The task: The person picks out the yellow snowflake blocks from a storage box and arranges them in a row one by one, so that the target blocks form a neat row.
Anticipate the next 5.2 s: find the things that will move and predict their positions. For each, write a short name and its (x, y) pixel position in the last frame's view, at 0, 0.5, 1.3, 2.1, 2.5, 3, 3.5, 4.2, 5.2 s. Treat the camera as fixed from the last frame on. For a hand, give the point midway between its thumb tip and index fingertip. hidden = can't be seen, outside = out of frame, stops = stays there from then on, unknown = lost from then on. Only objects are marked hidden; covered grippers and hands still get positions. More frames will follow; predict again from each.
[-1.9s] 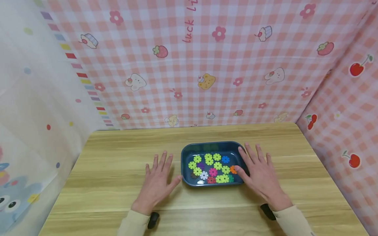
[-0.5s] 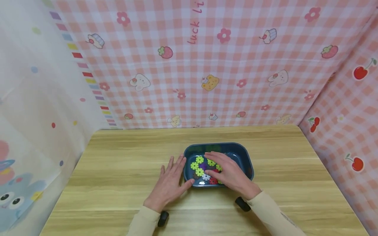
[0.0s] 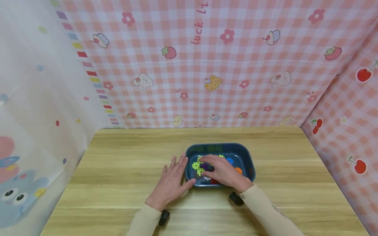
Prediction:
yellow snowflake block: (200, 172) (200, 172) (201, 172) (201, 171) (202, 169) (204, 171) (203, 177) (202, 193) (198, 209)
right hand: (198, 165) (197, 168) (198, 170) (198, 169) (199, 167) (200, 170) (200, 177) (199, 190) (195, 205)

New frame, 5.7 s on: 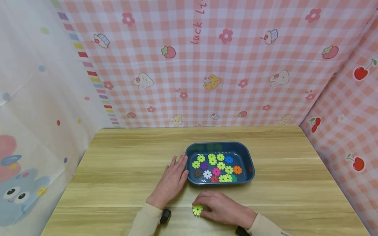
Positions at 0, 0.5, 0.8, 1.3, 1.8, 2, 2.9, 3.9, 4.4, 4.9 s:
right hand: (195, 206) (196, 209) (196, 209) (204, 192) (218, 170) (219, 166) stops

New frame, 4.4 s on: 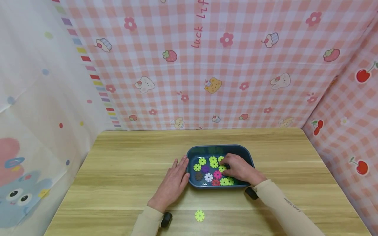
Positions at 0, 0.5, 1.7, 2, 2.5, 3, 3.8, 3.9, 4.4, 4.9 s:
yellow snowflake block: (222, 168) (223, 168) (221, 164) (221, 165) (220, 171) (218, 180) (215, 198) (215, 200) (212, 207) (210, 212)
right hand: (218, 167) (219, 167) (217, 164) (217, 165) (216, 170) (214, 179) (212, 196) (212, 197) (209, 203) (206, 208)

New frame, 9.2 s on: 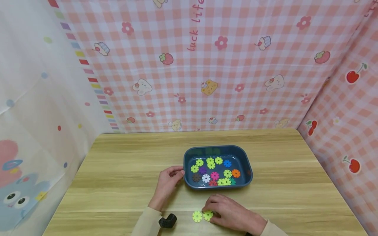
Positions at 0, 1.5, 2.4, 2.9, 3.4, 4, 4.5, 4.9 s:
right hand: (204, 212) (219, 172) (213, 153) (202, 153) (198, 159) (197, 162) stops

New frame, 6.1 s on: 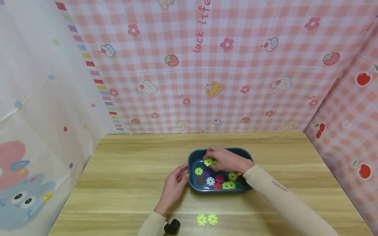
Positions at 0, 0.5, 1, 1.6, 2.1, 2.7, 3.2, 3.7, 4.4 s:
yellow snowflake block: (208, 162) (212, 159) (217, 165) (222, 179) (225, 191) (225, 208) (225, 213) (225, 216) (224, 220)
right hand: (205, 162) (208, 159) (213, 164) (217, 178) (221, 190) (221, 205) (221, 211) (220, 213) (218, 216)

